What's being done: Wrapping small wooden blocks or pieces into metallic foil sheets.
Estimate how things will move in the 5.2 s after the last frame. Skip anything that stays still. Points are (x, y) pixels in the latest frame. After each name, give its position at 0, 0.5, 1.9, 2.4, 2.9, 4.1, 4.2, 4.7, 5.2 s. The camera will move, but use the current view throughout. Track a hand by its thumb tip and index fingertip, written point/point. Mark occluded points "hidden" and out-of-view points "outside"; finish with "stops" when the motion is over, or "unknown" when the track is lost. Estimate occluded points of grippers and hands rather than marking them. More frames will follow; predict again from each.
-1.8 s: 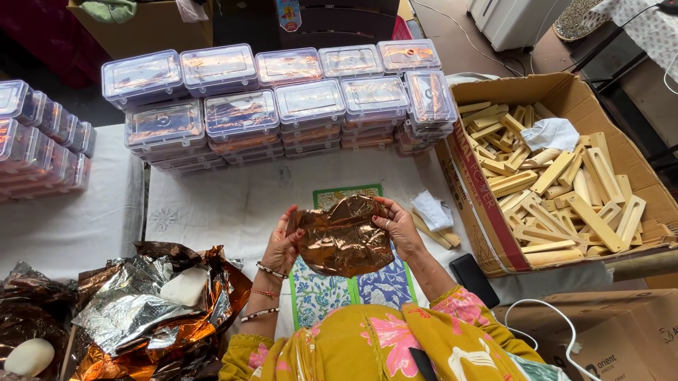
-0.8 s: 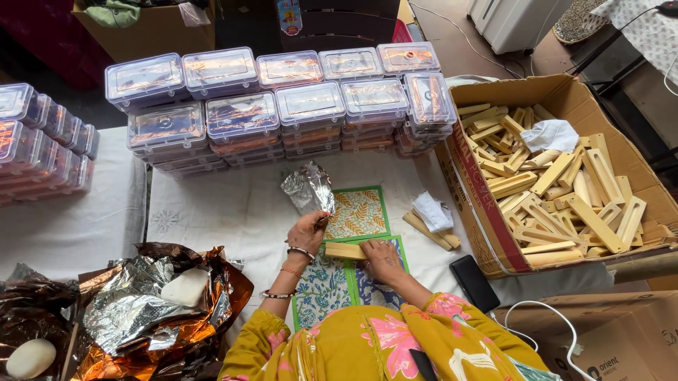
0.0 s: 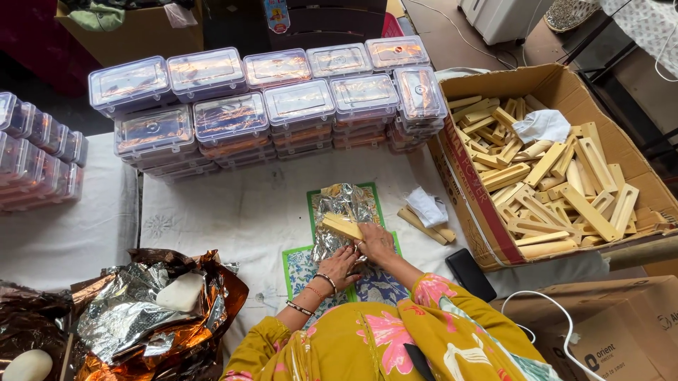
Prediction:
pale wooden block: (344, 228) (365, 206) (354, 245) (354, 243) (354, 243) (336, 237) (336, 242) (341, 242) (343, 242)
left hand: (360, 278)/(357, 254) (352, 285)/(356, 262) (335, 260)/(339, 238) (335, 260)/(339, 237) (337, 257)/(339, 236) (330, 264)/(311, 235) (330, 264)/(315, 233) (337, 256)/(335, 251) (336, 259)/(334, 255)
right hand: (355, 242)/(359, 224) (368, 224)/(379, 211) (399, 304)/(407, 313) unknown

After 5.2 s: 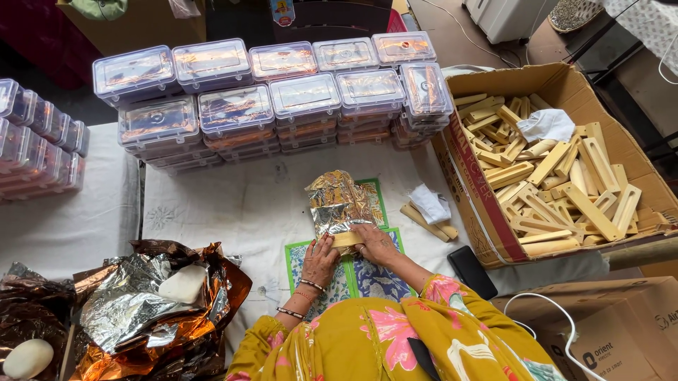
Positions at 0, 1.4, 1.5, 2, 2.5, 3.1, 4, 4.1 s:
left hand: (338, 256)/(336, 252) (338, 245)/(343, 234) (337, 242)/(342, 233) (336, 242)/(341, 232) (333, 246)/(340, 236) stops
right hand: (356, 247)/(351, 226) (365, 231)/(362, 230) (370, 228)/(367, 227) (365, 234)/(363, 224) (368, 238)/(366, 224) (368, 241)/(370, 236) stops

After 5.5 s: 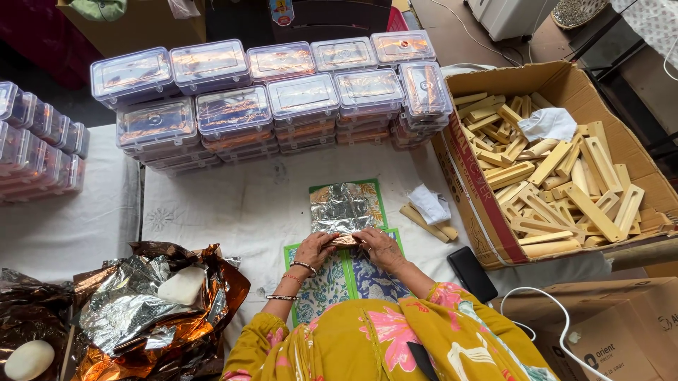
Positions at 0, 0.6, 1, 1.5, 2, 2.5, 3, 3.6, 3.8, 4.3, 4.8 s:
left hand: (333, 249)/(337, 235) (330, 238)/(332, 232) (331, 250)/(332, 234) (329, 233)/(330, 224) (329, 227)/(330, 220) (325, 223)/(328, 212) (328, 222)/(326, 212) (325, 216)/(325, 208) (326, 213)/(325, 205) (325, 220)/(327, 210) (328, 221)/(327, 211)
right hand: (363, 246)/(354, 233) (363, 237)/(358, 233) (364, 235)/(364, 228) (362, 229)/(361, 220) (361, 221)/(363, 215) (365, 218)/(363, 208) (364, 216)/(362, 205) (362, 212)/(360, 206) (361, 210)/(359, 203) (363, 218)/(359, 206) (362, 217)/(357, 205)

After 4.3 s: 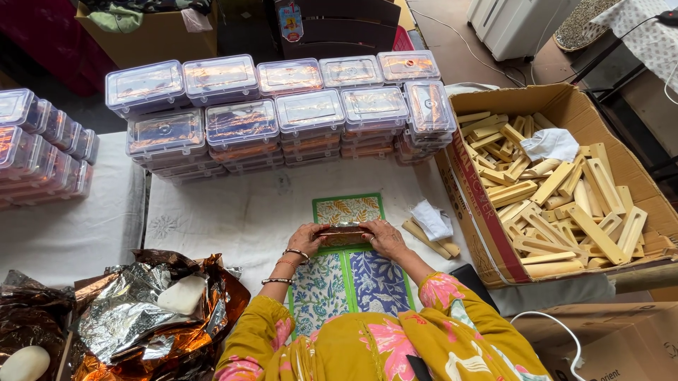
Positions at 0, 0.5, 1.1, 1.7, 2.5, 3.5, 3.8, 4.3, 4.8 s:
copper and silver foil sheet: (343, 234) (343, 236) (346, 233) (343, 223) (345, 233) (417, 184) (430, 187) (432, 189) (435, 192)
left hand: (325, 237)/(328, 226) (329, 238)/(328, 227) (320, 228)/(321, 213) (342, 227)/(341, 216) (327, 222)/(324, 206) (312, 260)/(312, 255) stops
right hand: (363, 235)/(360, 223) (362, 234)/(358, 222) (366, 233)/(360, 231) (366, 230)/(357, 217) (361, 247)/(352, 232) (431, 201)/(427, 197) (440, 196)/(436, 198) (444, 197)/(445, 201) (439, 214)/(452, 212)

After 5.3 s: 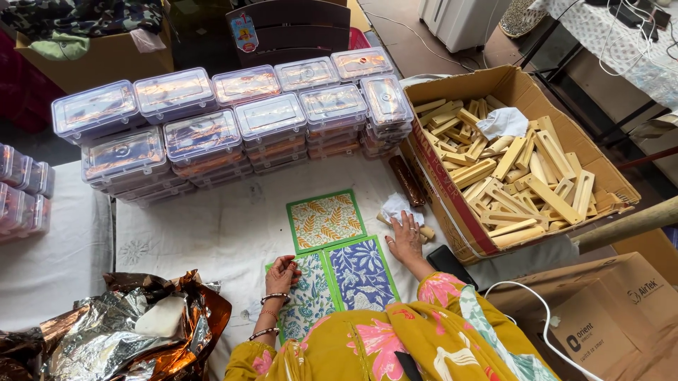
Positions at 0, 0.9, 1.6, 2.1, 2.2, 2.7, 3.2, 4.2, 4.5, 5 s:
slotted wooden piece: hidden hidden hidden hidden hidden hidden hidden (400, 183) (343, 233) (336, 246)
slotted wooden piece: hidden hidden hidden hidden hidden hidden hidden (398, 177) (344, 227) (338, 230)
right hand: (386, 237)/(392, 216) (419, 193)/(410, 186) (477, 174)/(463, 172) (466, 164)/(467, 161) (460, 180)/(458, 171) (462, 189)/(456, 164) (459, 190)/(457, 168) (423, 192)/(412, 178) (356, 230)/(345, 225) (389, 224)/(391, 212)

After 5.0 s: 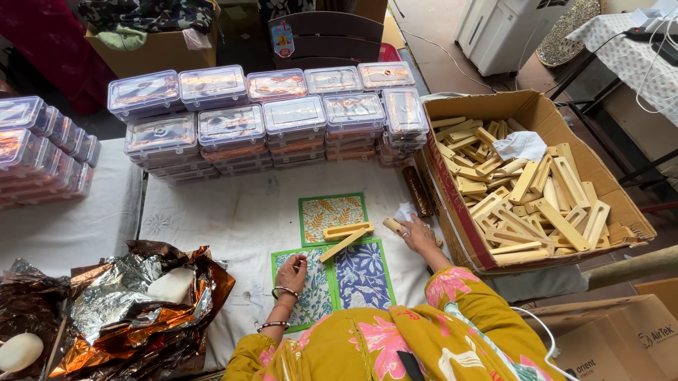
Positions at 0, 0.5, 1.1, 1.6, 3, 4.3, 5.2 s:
small white wiping cloth: (406, 215) (402, 208) (351, 217) (356, 219) (332, 240) (346, 240) (360, 221)
slotted wooden piece: (343, 244) (347, 247) (358, 219) (353, 210) (346, 233) (313, 226) (313, 226)
slotted wooden piece: (346, 230) (346, 230) hidden hidden hidden (336, 252) (331, 230)
left hand: (307, 261)/(306, 257) (331, 254)/(330, 246) (345, 234)/(352, 233) (348, 231)/(343, 218) (334, 244)/(338, 238) (333, 263)/(328, 252) (337, 253)/(327, 240)
right hand: (398, 230)/(402, 219) (403, 214)/(405, 209) (354, 216)/(349, 215) (362, 206)/(352, 206) (329, 251)/(330, 231) (349, 247)/(345, 237) (367, 207)/(356, 211)

